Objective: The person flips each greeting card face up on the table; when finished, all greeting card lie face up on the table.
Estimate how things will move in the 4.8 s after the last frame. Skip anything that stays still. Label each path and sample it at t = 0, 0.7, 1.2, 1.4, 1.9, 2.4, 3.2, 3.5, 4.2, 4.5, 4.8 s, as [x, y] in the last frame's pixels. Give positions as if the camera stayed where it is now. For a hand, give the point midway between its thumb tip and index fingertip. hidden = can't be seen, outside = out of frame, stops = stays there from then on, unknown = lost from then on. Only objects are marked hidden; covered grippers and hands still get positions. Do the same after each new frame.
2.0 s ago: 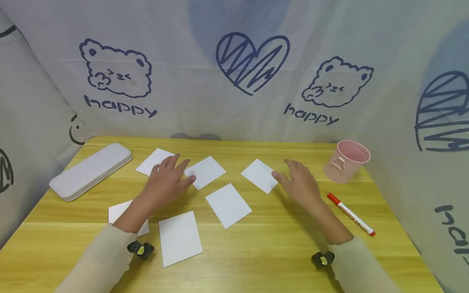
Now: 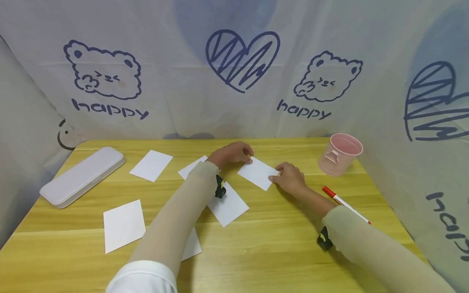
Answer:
white greeting card with red characters: [259, 173] [259, 171] [251, 179] [244, 189] [237, 192] [248, 179] [244, 192] [244, 211] [265, 180] [269, 171] [267, 170]
left hand: [250, 158] [249, 154] [237, 160] [231, 167] [225, 169] [240, 178] [237, 174] [244, 176] [241, 170] [248, 160] [250, 158]
right hand: [269, 171] [271, 167] [265, 171] [262, 180] [256, 184] [265, 175] [261, 173] [248, 184] [275, 163] [278, 157] [276, 158]

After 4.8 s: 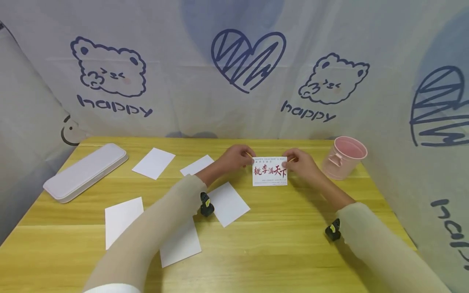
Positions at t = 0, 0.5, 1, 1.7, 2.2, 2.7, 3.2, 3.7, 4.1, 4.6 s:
left hand: [252, 159] [248, 163] [245, 160] [227, 186] stops
right hand: [279, 159] [274, 162] [274, 160] [243, 200] [241, 204] [243, 201] [244, 200] [245, 200] [245, 200] [245, 195]

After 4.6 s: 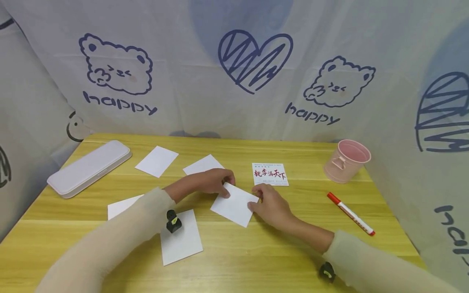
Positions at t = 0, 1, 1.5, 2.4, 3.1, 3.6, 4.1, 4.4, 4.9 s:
white greeting card with red characters: [235, 204] [237, 203] [249, 190] [248, 199] [246, 208] [250, 183] [253, 182] [267, 200] [274, 210]
left hand: [230, 189] [229, 179] [247, 188] [244, 193] [235, 183] [229, 169] [232, 175] [246, 188] [256, 193]
right hand: [248, 195] [252, 191] [252, 185] [247, 186] [250, 182] [264, 172] [269, 168] [276, 180] [283, 195]

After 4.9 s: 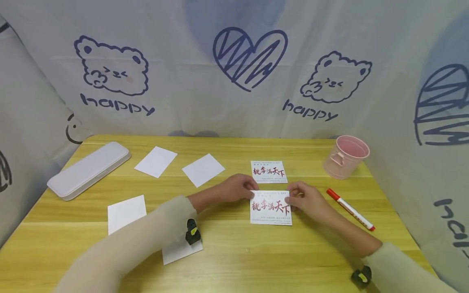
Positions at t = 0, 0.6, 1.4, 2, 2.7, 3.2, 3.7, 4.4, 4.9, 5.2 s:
white greeting card with red characters: [203, 169] [203, 169] [203, 169] [203, 170] [199, 170] [198, 170] [197, 170] [198, 168] [206, 171] [219, 183]
left hand: [254, 191] [259, 189] [247, 177] [201, 163] [187, 168] [185, 168] [184, 168] [184, 163] [192, 160] [205, 168]
right hand: [282, 192] [285, 189] [281, 181] [230, 163] [208, 154] [207, 155] [208, 156] [209, 152] [222, 155] [239, 169]

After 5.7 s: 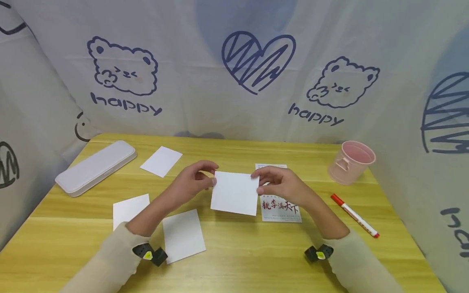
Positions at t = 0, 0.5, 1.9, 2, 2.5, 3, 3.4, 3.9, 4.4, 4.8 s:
white greeting card with red characters: [235, 193] [238, 182] [240, 202] [240, 195] [235, 178] [235, 172] stops
left hand: [217, 173] [234, 188] [225, 185] [220, 185] [219, 165] [220, 160] [221, 162] [219, 161] [187, 182] [168, 208]
right hand: [252, 181] [256, 176] [247, 178] [252, 174] [250, 163] [246, 160] [245, 163] [243, 162] [209, 188] [194, 207]

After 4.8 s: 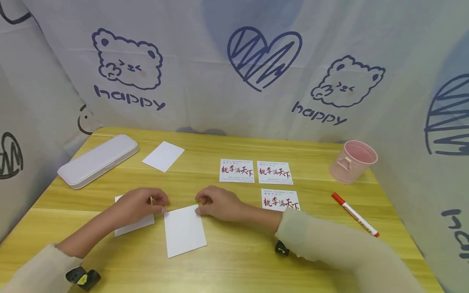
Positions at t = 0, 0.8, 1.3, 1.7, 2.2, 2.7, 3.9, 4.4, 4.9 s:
greeting card with dark floral front and white back: [185, 231] [185, 229] [189, 217] [202, 209] [224, 199] [240, 192] [241, 211] [248, 177] [241, 186]
left hand: [171, 204] [170, 208] [178, 193] [198, 180] [215, 173] [224, 184] [236, 178] [228, 181] [223, 174]
right hand: [196, 203] [197, 206] [202, 199] [219, 198] [243, 193] [255, 177] [239, 182] [262, 168] [258, 168]

